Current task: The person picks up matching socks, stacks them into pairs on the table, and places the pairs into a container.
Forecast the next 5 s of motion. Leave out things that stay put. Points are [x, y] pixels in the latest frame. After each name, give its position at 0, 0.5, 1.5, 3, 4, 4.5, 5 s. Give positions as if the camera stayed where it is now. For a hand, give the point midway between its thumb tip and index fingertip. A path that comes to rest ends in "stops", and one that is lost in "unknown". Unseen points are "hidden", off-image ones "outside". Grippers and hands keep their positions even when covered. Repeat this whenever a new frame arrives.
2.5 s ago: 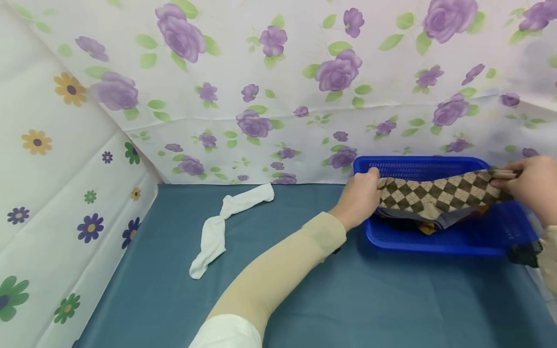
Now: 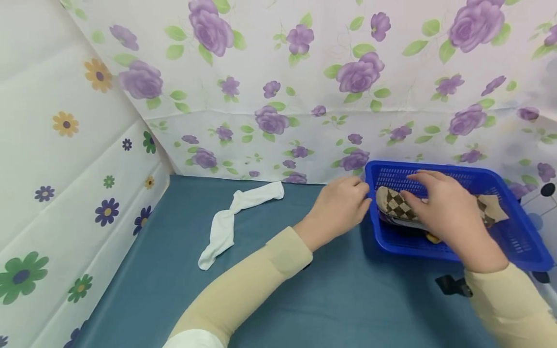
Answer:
white ankle sock: [219, 238] [219, 238] [222, 228] [316, 234] [321, 238] [315, 233] [299, 240]
left hand: [362, 197] [315, 220] [237, 237] [311, 235] [318, 235] [290, 228] [272, 226]
right hand: [397, 186] [333, 224] [321, 245] [321, 232] [328, 220] [337, 214] [320, 231]

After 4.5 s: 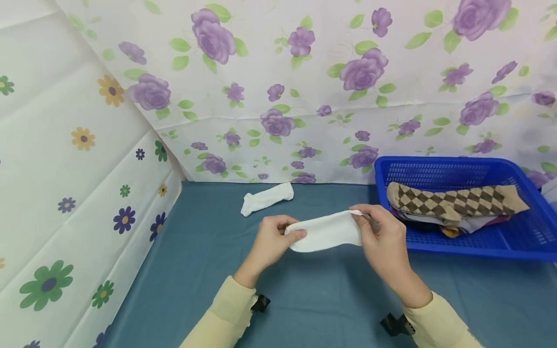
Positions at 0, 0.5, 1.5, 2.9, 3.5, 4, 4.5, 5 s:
white ankle sock: [325, 232] [304, 240] [310, 231] [317, 236] stops
white ankle sock: [267, 197] [267, 197] [267, 197] [267, 197] [271, 196] [272, 201] [289, 203] [311, 211]
left hand: [300, 228] [282, 227] [291, 222] [281, 210] [264, 204] [261, 210] [286, 205] [310, 211]
right hand: [346, 212] [330, 230] [334, 227] [326, 230] [326, 239] [323, 241] [318, 232] [308, 229]

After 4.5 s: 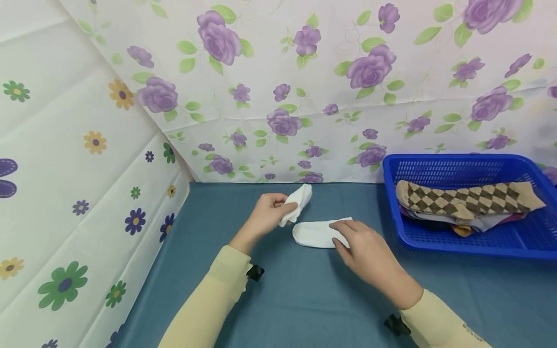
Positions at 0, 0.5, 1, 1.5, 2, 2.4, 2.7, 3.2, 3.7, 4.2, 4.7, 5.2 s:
white ankle sock: [297, 203] [319, 211] [325, 208] [344, 224] [342, 221] [335, 211] [336, 203] [329, 215] [329, 212] [328, 213] [327, 227] [328, 231]
left hand: [293, 205] [318, 210] [329, 210] [329, 208] [327, 226] [303, 211] [303, 205] [298, 205] [301, 210] [301, 213] [302, 225] [302, 228]
right hand: [326, 232] [316, 229] [320, 220] [343, 203] [352, 198] [360, 199] [359, 198] [350, 208] [354, 205] [352, 207] [352, 221] [351, 225]

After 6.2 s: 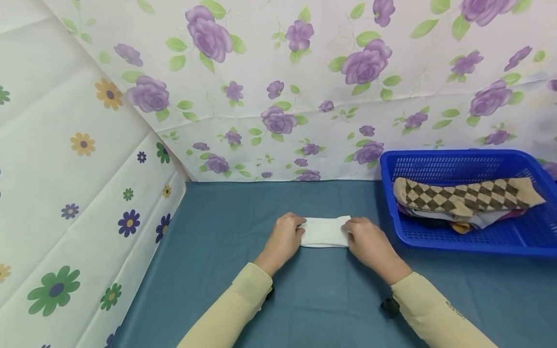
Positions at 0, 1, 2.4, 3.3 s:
white ankle sock: [325, 245] [326, 241] [370, 212] [451, 186]
white ankle sock: [325, 231] [326, 230] [360, 199] [450, 180]
left hand: [300, 224] [299, 227] [325, 196] [412, 181]
right hand: [340, 230] [343, 227] [389, 197] [478, 178]

